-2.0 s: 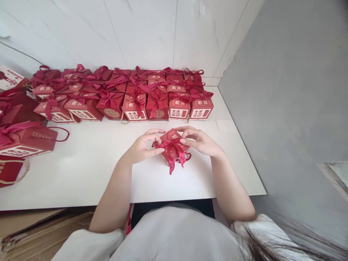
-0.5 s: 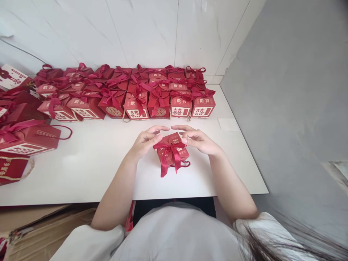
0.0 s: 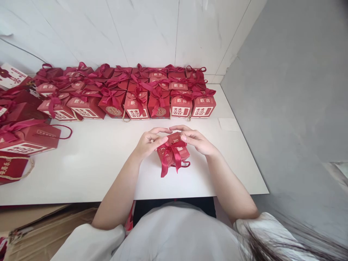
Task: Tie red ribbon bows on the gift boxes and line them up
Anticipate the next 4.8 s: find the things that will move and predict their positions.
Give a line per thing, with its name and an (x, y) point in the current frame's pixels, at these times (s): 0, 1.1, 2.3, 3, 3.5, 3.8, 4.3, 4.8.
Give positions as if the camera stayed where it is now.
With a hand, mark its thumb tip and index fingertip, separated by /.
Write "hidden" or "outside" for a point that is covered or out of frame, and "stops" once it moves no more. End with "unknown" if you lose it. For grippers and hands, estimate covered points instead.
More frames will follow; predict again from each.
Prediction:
red gift box with ribbon bow: (173, 149) (161, 135) (165, 141) (166, 145) (169, 147) (170, 149) stops
left hand: (167, 138)/(159, 150) (161, 129)/(152, 126) (163, 145)/(158, 123) (165, 143)/(165, 137) (159, 140)/(153, 147) (160, 148)/(157, 153) (158, 144)/(154, 152) (159, 145)/(153, 153)
right hand: (181, 136)/(176, 144) (155, 151)/(155, 134) (184, 186)/(171, 181) (179, 134)/(175, 125) (177, 138)/(179, 144) (179, 137)/(179, 148) (180, 140)/(180, 148) (181, 140)/(179, 146)

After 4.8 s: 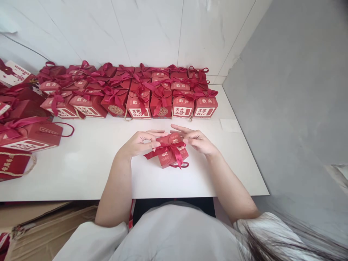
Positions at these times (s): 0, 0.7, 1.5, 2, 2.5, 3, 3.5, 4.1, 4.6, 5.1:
red gift box with ribbon bow: (172, 150) (171, 150) (171, 149) (167, 147) (167, 148) (169, 149) (169, 151) (174, 151) (170, 143) (170, 142)
left hand: (161, 145)/(155, 152) (160, 145)/(152, 152) (160, 137)/(162, 142) (171, 144)/(169, 135) (170, 145)/(168, 136) (172, 148)/(170, 139) (169, 142)/(169, 135) (173, 148)/(172, 144) (168, 139)/(166, 138) (167, 139)/(166, 138)
right hand: (183, 140)/(181, 146) (180, 140)/(184, 146) (183, 137)/(185, 141) (165, 152)/(165, 157) (164, 151)/(165, 156) (168, 156)/(166, 159) (175, 151)/(172, 150) (179, 140)/(182, 146) (176, 141)/(180, 143) (177, 143)/(182, 144)

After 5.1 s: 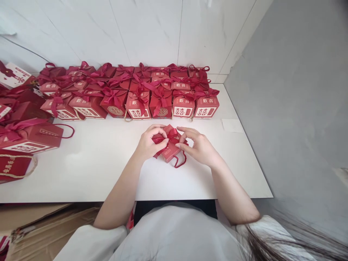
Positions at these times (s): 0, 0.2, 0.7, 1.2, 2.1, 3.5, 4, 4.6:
left hand: (167, 140)/(166, 139) (167, 140)/(166, 139) (167, 142)/(167, 140) (164, 139)/(164, 134) (167, 141)/(158, 147) (166, 139)/(160, 149) (168, 141)/(157, 151) (167, 140)/(157, 150)
right hand: (177, 145)/(182, 146) (178, 144)/(190, 153) (187, 148)/(195, 161) (194, 129)/(189, 131) (180, 139)/(182, 148) (181, 138)/(178, 137) (172, 146)/(171, 145) (173, 145)/(172, 145)

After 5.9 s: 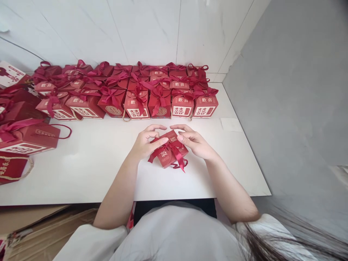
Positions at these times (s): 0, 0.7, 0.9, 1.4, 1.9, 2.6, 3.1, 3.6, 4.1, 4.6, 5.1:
red gift box with ribbon bow: (170, 149) (168, 148) (169, 148) (168, 149) (171, 149) (172, 150) (174, 150) (175, 140) (171, 136) (168, 125) (171, 127)
left hand: (168, 140)/(158, 147) (171, 145)/(163, 148) (171, 146)/(165, 147) (170, 143)/(167, 146) (171, 148)/(167, 147) (170, 148)/(167, 147) (165, 139)/(167, 139) (164, 149)/(166, 126) (169, 151)/(159, 114) (165, 143)/(170, 132) (169, 144)/(172, 135)
right hand: (178, 137)/(177, 148) (167, 151)/(165, 158) (165, 153)/(164, 158) (175, 146)/(171, 146) (177, 142)/(179, 149) (179, 138)/(176, 145) (182, 132)/(182, 139) (182, 153)/(178, 120) (177, 147)/(178, 117) (194, 134)/(185, 132) (180, 143)/(184, 143)

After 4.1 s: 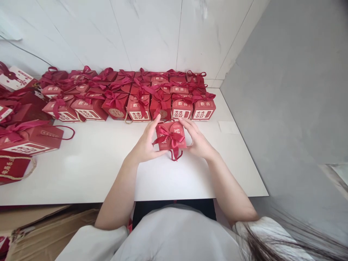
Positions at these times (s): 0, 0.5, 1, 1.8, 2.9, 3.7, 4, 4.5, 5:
red gift box with ribbon bow: (171, 136) (169, 126) (171, 128) (182, 139) (181, 147) (178, 152) stops
left hand: (169, 151)/(160, 116) (166, 143)/(170, 133) (169, 144)/(172, 136) (178, 154)/(184, 147) (173, 142)/(170, 145) (171, 139)/(170, 146) (172, 140)/(167, 149) (172, 138)/(174, 143) (163, 136)/(170, 142)
right hand: (177, 147)/(178, 119) (193, 134)/(184, 133) (180, 143)/(184, 143) (193, 134)/(192, 147) (187, 131)/(190, 145) (183, 131)/(180, 137) (179, 149)/(180, 149) (178, 152)/(178, 153) (190, 130)/(187, 140)

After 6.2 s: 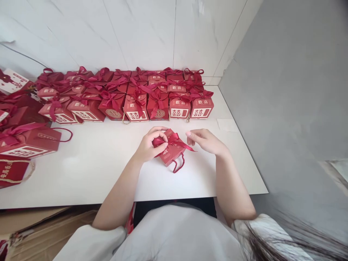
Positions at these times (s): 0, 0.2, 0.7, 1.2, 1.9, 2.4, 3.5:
right hand: (186, 135)/(191, 146) (184, 151)/(190, 157) (182, 169)/(185, 171) (171, 151)/(167, 152) (183, 152)/(178, 156) (171, 156)/(176, 158) (174, 142)/(175, 138)

